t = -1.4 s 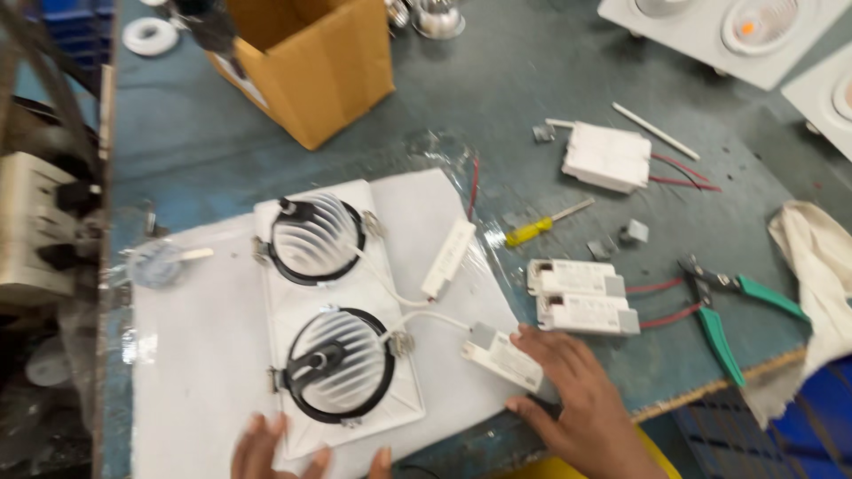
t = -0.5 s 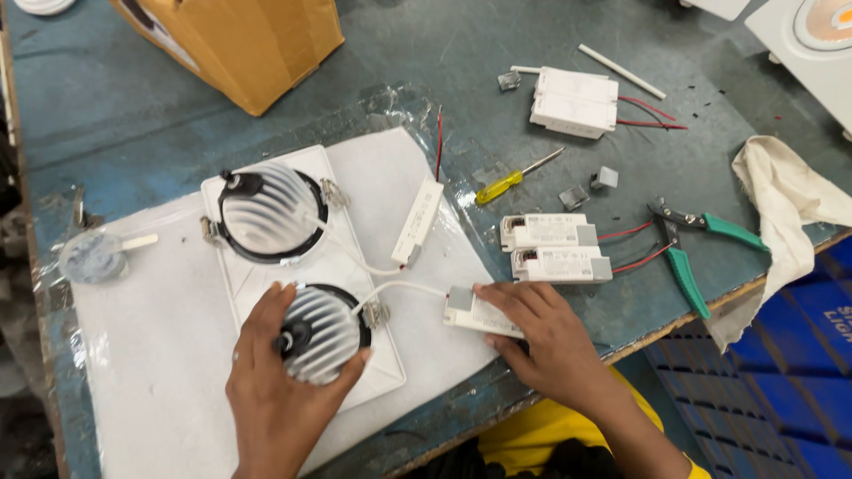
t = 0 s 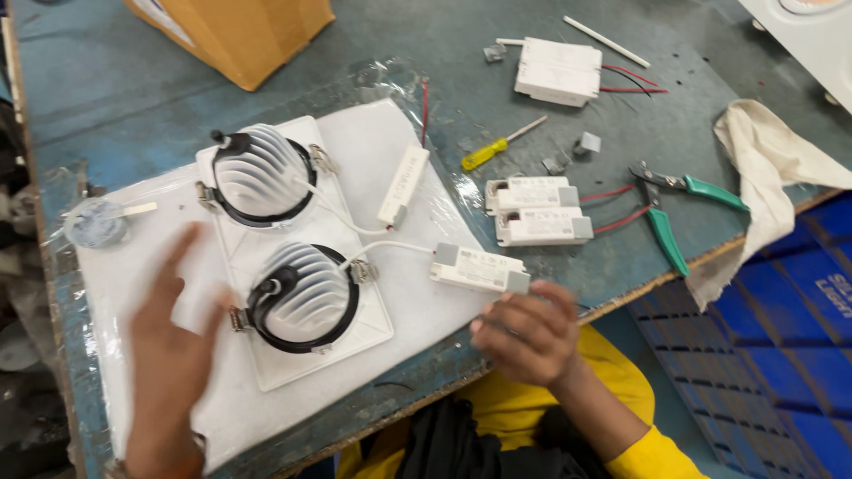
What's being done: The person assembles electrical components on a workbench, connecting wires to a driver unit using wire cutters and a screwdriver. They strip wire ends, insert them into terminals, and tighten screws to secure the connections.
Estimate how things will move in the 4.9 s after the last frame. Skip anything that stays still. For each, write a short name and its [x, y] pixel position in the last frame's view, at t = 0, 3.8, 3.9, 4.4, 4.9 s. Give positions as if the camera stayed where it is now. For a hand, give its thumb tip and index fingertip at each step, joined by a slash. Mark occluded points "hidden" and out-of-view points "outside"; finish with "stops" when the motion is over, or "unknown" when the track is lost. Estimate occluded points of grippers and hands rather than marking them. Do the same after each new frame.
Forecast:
white twin downlight fixture: [812, 33] [812, 33] [812, 33] [812, 33] outside
left hand: [249, 300]/[198, 238] [196, 316]/[182, 292] [307, 284]/[301, 263] [458, 236]/[432, 243] [487, 276]/[465, 276]
right hand: [469, 334]/[471, 328] [570, 371]/[569, 357] [588, 381]/[585, 366] [646, 300]/[648, 294] outside

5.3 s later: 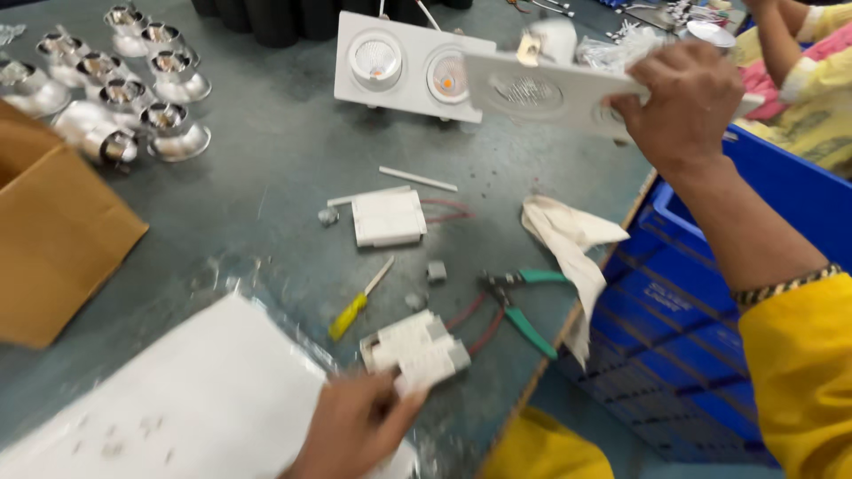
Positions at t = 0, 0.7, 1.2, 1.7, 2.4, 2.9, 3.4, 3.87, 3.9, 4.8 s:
white twin downlight fixture: [566, 93] outside outside outside stops
left hand: [425, 386]/[401, 397] outside [86, 467]/[145, 454] outside outside outside outside outside outside outside
right hand: [604, 105]/[621, 73] outside outside outside/[338, 466] outside/[443, 449] outside outside [483, 437]/[475, 438] [473, 460]/[462, 458] outside

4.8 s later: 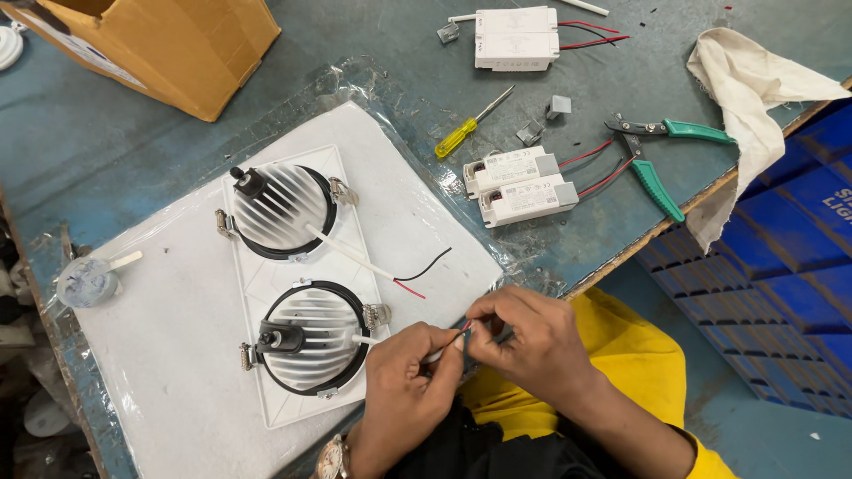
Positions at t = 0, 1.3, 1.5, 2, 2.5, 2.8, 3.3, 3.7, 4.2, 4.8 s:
white LED driver with grey end: [527, 201] [527, 201] [527, 201] [527, 201] [524, 201] [527, 211] [469, 305] [460, 292] stops
green-handled wire cutters: [655, 156] [655, 156] [655, 156] [655, 156] [655, 156] [655, 156] [655, 156] [655, 156] [518, 297] [503, 306]
left hand: [458, 343]/[453, 343] [446, 363]/[447, 360] [446, 365]/[447, 361] [458, 361]/[456, 362] [457, 361]/[450, 359] [452, 377]/[445, 373] [426, 354]/[423, 356] [438, 354]/[429, 353] [480, 360]/[478, 343] [461, 350]/[457, 342]
right hand: [477, 328]/[481, 318] [481, 352]/[466, 328] [467, 360]/[458, 341] [533, 309]/[524, 303] [531, 235]/[529, 191] [547, 234]/[539, 202] [511, 303]/[461, 288] [527, 282]/[504, 259] [515, 305]/[508, 295] [503, 300]/[495, 292]

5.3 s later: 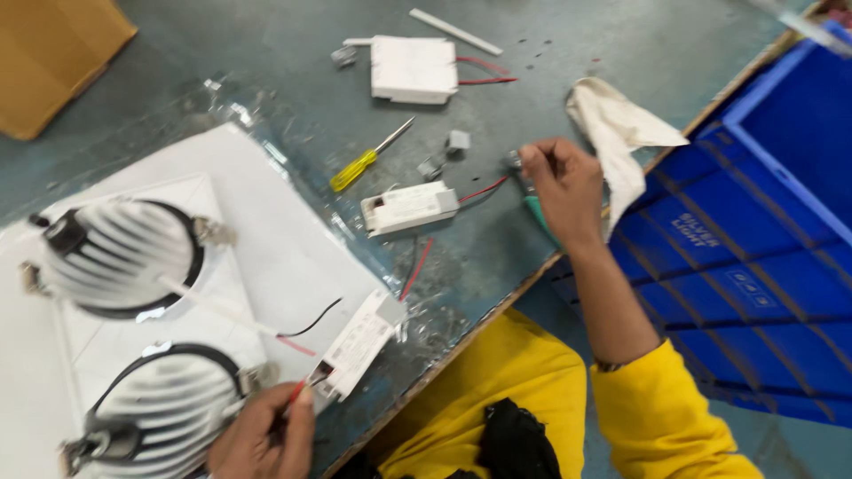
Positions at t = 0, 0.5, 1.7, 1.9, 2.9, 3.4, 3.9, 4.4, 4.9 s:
yellow-handled screwdriver: [369, 158] [368, 151] [375, 336] [376, 338] [364, 347] [372, 354] [428, 338] [427, 341] [430, 345]
green-handled wire cutters: [535, 193] [568, 180] stops
left hand: [301, 396]/[297, 392] [338, 394]/[327, 392] [347, 383]/[335, 385] [347, 383]/[334, 384] [347, 381]/[335, 378] [356, 387]/[345, 377] [351, 384]/[338, 370] [355, 398]/[342, 400] [358, 398]/[343, 403]
right hand: [517, 151]/[515, 158] [388, 148]/[358, 138] [392, 346]/[383, 301] [393, 349]/[378, 310] [371, 353]/[350, 329] [376, 359]/[364, 340] [429, 344]/[436, 312] [423, 341]/[430, 304] [428, 343]/[428, 307]

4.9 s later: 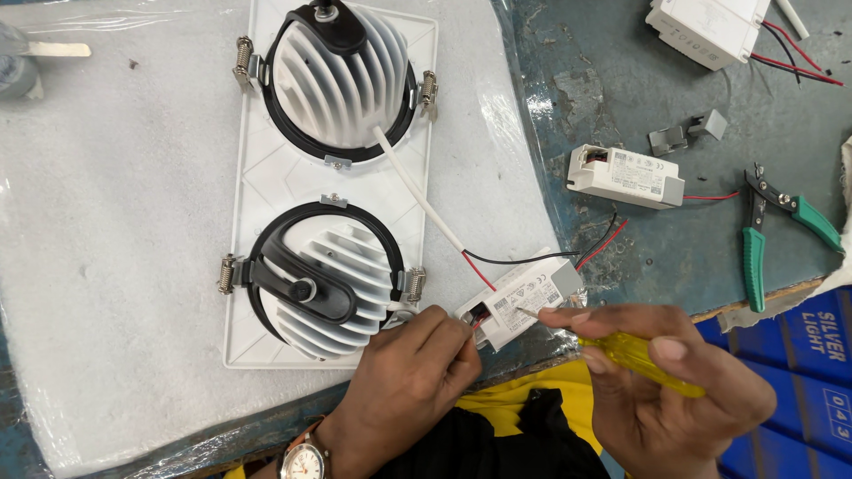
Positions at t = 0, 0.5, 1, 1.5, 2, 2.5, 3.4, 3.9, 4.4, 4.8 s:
white LED driver with grey end: [523, 299] [523, 299] [523, 299] [523, 299] [523, 299] [523, 299] [541, 304] [554, 312] [548, 310] [542, 309]
yellow-handled screwdriver: [607, 346] [605, 344] [589, 338] [562, 341] [560, 340] [814, 307] [775, 207] [761, 170] stops
small grey terminal cap: [710, 125] [710, 125] [710, 125] [710, 125] [710, 125] [710, 125] [676, 133] [525, 329] [524, 304] [525, 303]
left hand: [471, 344]/[459, 343] [471, 349]/[461, 348] [478, 345]/[466, 339] [478, 346]/[466, 340] [470, 351]/[468, 339] [478, 346]/[468, 340] [484, 339]/[467, 282] [481, 338]/[480, 319] [478, 334]/[484, 318] [482, 333]/[487, 314]
right hand: [598, 340]/[657, 316] [596, 341]/[655, 317] [585, 343]/[626, 317] [551, 342]/[578, 338] [544, 341]/[580, 330] [725, 264]/[738, 249] [679, 137]/[690, 106] [557, 358]/[557, 308] [535, 318]/[531, 277] [534, 318]/[528, 281]

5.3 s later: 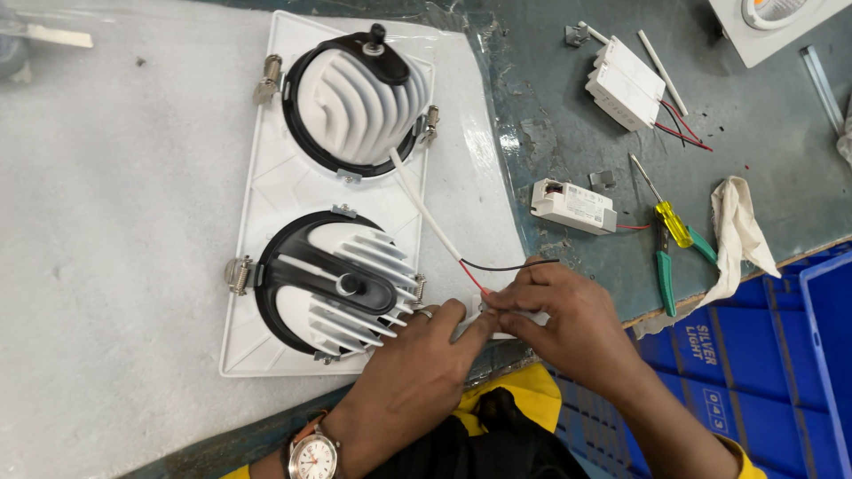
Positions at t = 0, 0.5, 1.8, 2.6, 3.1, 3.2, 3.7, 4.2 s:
white LED driver with grey end: [513, 319] [502, 311] [455, 316] [467, 324] [486, 343] [483, 344] [476, 324] [476, 317]
small grey terminal cap: [479, 304] [473, 294] hidden hidden hidden hidden [447, 321] [439, 322]
left hand: [450, 361]/[479, 316] [444, 338]/[470, 300] [426, 324]/[435, 299] [441, 330]/[450, 304] [457, 346]/[459, 332] [457, 342]/[458, 331] [450, 313]/[475, 271] [383, 252]/[407, 217]
right hand: [498, 321]/[489, 298] [483, 348]/[485, 299] [471, 329]/[472, 311] [476, 337]/[475, 302] [488, 343]/[488, 324] [491, 341]/[486, 322] [463, 382]/[484, 328] [617, 212]/[651, 171]

